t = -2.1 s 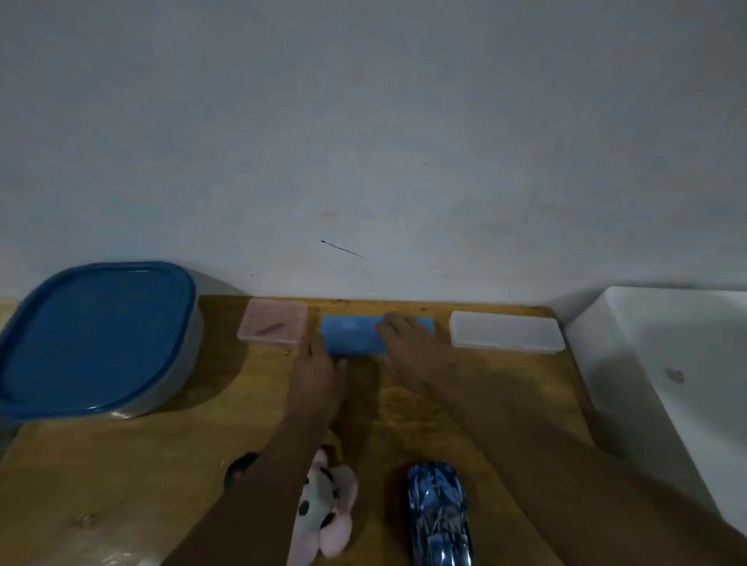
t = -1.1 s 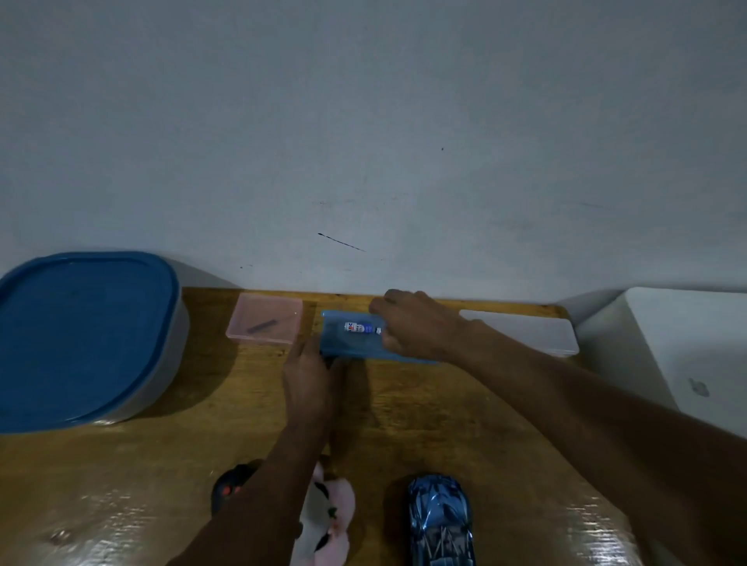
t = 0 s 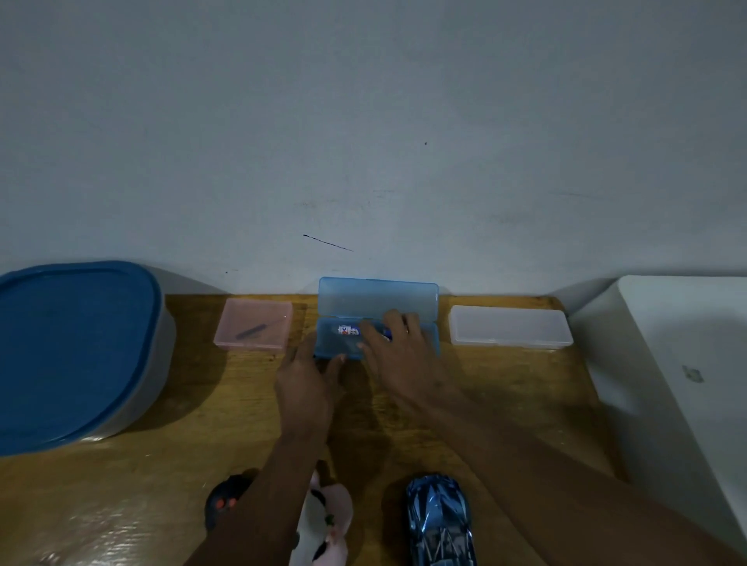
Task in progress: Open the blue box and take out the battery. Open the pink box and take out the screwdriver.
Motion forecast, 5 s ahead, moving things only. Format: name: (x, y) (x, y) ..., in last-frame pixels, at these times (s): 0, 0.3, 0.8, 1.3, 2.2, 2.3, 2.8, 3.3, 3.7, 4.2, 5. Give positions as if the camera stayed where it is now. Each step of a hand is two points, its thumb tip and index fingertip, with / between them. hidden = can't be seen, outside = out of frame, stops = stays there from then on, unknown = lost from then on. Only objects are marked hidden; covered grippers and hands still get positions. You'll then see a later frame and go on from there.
blue and white batteries: (349, 330) (348, 330) (346, 336) (334, 338) (342, 359) (354, 386) (350, 398) (379, 398) stops
left hand: (342, 353)/(324, 337) (340, 355)/(324, 333) (333, 355)/(325, 335) (321, 362)/(320, 337) (318, 358)/(318, 332) (321, 359)/(321, 331) (322, 361)/(321, 338) (340, 358)/(326, 328) (334, 357)/(319, 331) (329, 342)/(315, 322) (217, 447)/(201, 415)
right hand: (365, 347)/(367, 324) (351, 343)/(355, 319) (347, 344)/(356, 334) (339, 338)/(337, 318) (339, 353)/(361, 360) (348, 379)/(369, 378) (351, 402)/(357, 382) (430, 290)/(439, 282) (432, 333)/(426, 319) (432, 361)/(426, 342) (322, 436)/(321, 398)

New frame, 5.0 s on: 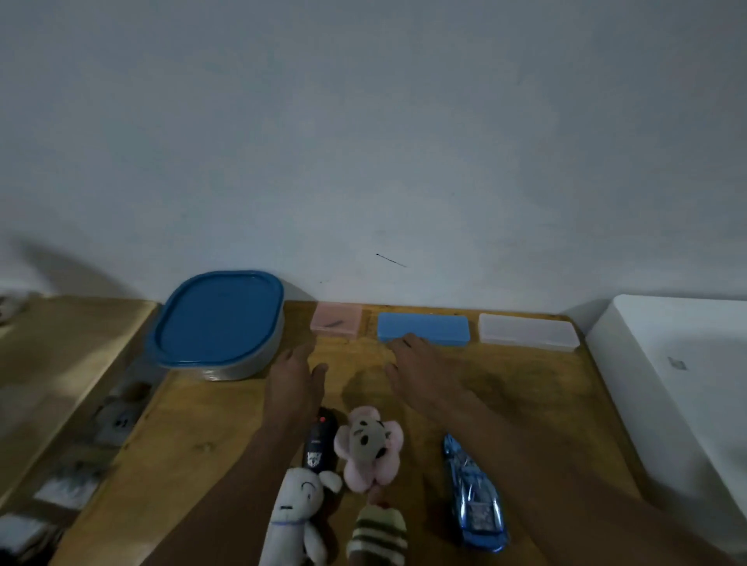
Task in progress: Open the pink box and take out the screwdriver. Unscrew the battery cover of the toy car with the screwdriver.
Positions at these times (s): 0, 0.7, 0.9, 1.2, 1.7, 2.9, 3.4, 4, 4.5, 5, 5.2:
small black screwdriver: (335, 324) (335, 324) (335, 324) (335, 324) (335, 324) (329, 327) (413, 338) (491, 390) (577, 448) (561, 398) (568, 399)
blue toy car: (475, 496) (475, 496) (475, 496) (475, 496) (475, 496) (475, 496) (475, 496) (457, 450) (463, 449) (467, 435) (488, 446)
black battery cover: hidden hidden hidden hidden hidden hidden hidden hidden hidden (486, 448) (508, 461)
left hand: (324, 363)/(314, 346) (310, 331)/(311, 319) (307, 326)/(316, 323) (314, 323)/(321, 320) (307, 336)/(311, 343) (313, 339)/(311, 341) (351, 350)/(349, 336) (511, 495)/(445, 429) (523, 466)/(479, 442) (490, 460)/(503, 445) (510, 479)/(485, 400)
right hand: (387, 358)/(387, 341) (331, 330)/(331, 318) (336, 338)/(339, 324) (347, 345)/(343, 323) (341, 291)/(346, 293) (338, 324)/(335, 320) (426, 365)/(409, 327) (546, 493)/(525, 441) (578, 464)/(562, 426) (561, 402)/(567, 363) (570, 408)/(580, 371)

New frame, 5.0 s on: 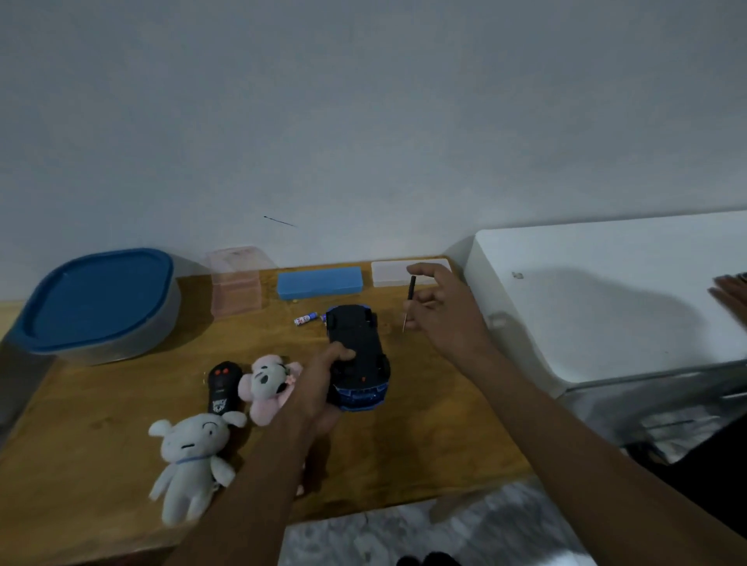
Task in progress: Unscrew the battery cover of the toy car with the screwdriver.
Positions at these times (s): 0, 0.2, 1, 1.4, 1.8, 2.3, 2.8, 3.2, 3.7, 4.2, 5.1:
small black screwdriver: (409, 300) (408, 299) (412, 243) (403, 247) (399, 249) (405, 258) (413, 266) (466, 353) (500, 434) stops
blue toy car: (356, 356) (373, 362) (384, 304) (382, 308) (380, 314) (383, 320) (385, 329) (409, 391) (421, 416) (414, 406) (387, 390)
black battery cover: (356, 351) (372, 358) (389, 295) (386, 299) (384, 305) (385, 312) (389, 322) (417, 385) (435, 410) (428, 399) (392, 381)
left hand: (357, 358)/(372, 348) (373, 368)/(353, 315) (386, 321)/(366, 254) (384, 325)/(363, 259) (381, 330)/(361, 266) (383, 336)/(364, 272) (387, 345)/(368, 280) (417, 408)/(393, 345) (436, 430)/(406, 377) (425, 419)/(404, 365) (386, 424)/(372, 344)
right hand: (406, 302)/(406, 270) (408, 302)/(410, 271) (406, 249)/(412, 228) (399, 255)/(402, 235) (399, 253)/(390, 238) (397, 261)/(386, 244) (409, 268)/(392, 252) (464, 358)/(463, 358) (485, 422)/(492, 423) (459, 375)/(457, 366) (389, 373)/(381, 353)

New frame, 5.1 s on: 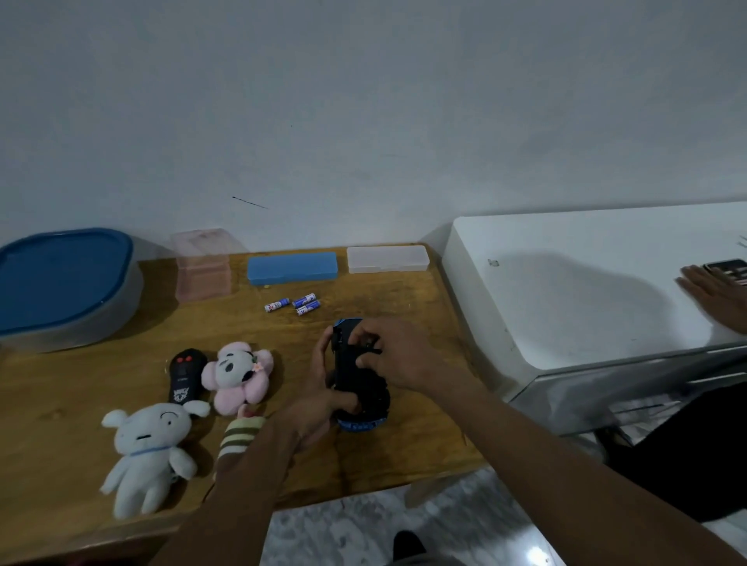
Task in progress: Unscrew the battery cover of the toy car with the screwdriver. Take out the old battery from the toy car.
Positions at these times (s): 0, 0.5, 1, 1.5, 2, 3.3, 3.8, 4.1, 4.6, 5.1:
blue toy car: (358, 376) (362, 377) (360, 384) (352, 378) (348, 362) (363, 375) (354, 367) (351, 361) (347, 357) (357, 364)
black battery cover: (360, 365) (398, 353) (425, 429) stops
dark blue batteries: hidden (364, 374) (373, 377) (366, 372) (351, 356) (368, 373) (388, 337) (407, 347) (354, 364) (354, 355)
left hand: (354, 409)/(342, 329) (363, 416)/(347, 332) (376, 419)/(355, 341) (377, 418)/(345, 339) (368, 398)/(326, 323) (367, 410)/(361, 330) (363, 406)/(346, 327) (362, 401)/(337, 324) (362, 394)/(315, 319) (357, 403)/(328, 320)
right hand: (358, 358)/(350, 338) (411, 334)/(393, 328) (440, 405)/(429, 406) (420, 368)/(414, 373) (367, 349)/(364, 346) (369, 361)/(352, 355) (369, 336)/(372, 327) (392, 313)/(390, 331) (369, 342)/(368, 363) (348, 356)/(359, 349)

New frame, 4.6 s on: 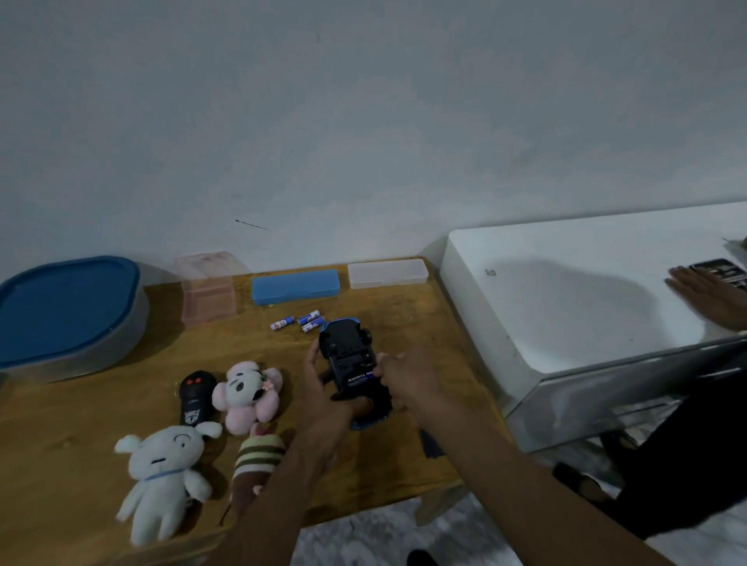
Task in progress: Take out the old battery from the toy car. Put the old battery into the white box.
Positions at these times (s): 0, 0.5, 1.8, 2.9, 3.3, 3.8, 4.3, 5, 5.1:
blue toy car: (354, 372) (363, 379) (368, 417) (360, 438) stops
dark blue batteries: (364, 378) (356, 369) (498, 378) hidden hidden (432, 241) hidden hidden hidden
left hand: (374, 407)/(325, 335) (370, 416)/(337, 336) (411, 441)/(373, 387) (395, 296)/(385, 275) (388, 276)/(388, 253) (384, 278)/(390, 255) (386, 273)/(389, 258) (388, 246)/(390, 242) (387, 246)/(391, 243)
right hand: (377, 355)/(378, 376) (359, 370)/(369, 363) (441, 366)/(435, 367) (444, 285)/(441, 294) (414, 277)/(418, 275) (412, 273)/(418, 274) (413, 274)/(417, 275) (399, 282)/(399, 270) (397, 286)/(394, 272)

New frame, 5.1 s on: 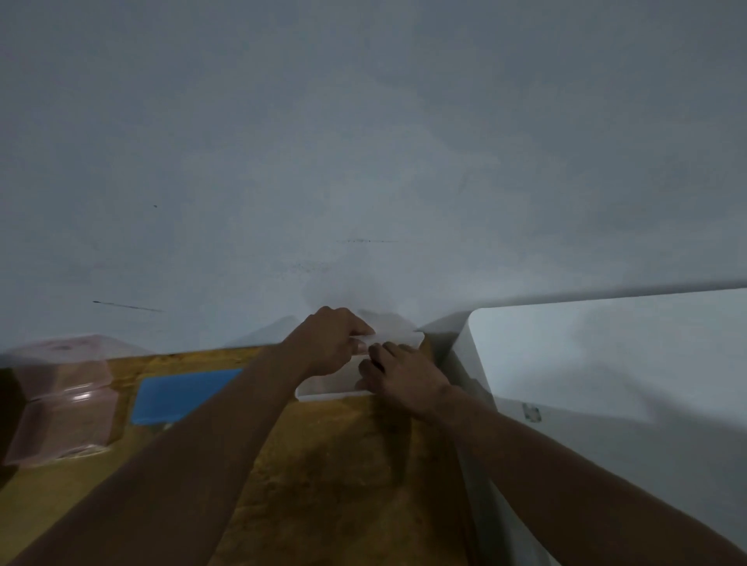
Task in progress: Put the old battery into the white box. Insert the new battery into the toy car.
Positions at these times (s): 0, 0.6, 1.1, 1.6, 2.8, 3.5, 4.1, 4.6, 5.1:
blue toy car: outside outside outside outside outside outside outside (145, 540) (155, 515)
left hand: (362, 340)/(372, 326) (358, 342)/(371, 325) (297, 379)/(303, 357) (306, 401)/(309, 388) outside/(285, 562) outside outside outside outside/(0, 520)
right hand: (376, 396)/(374, 371) (403, 349)/(410, 321) (415, 373)/(408, 354) (415, 388)/(408, 370) outside/(399, 554) outside outside (175, 507)/(166, 472) (184, 490)/(201, 475)

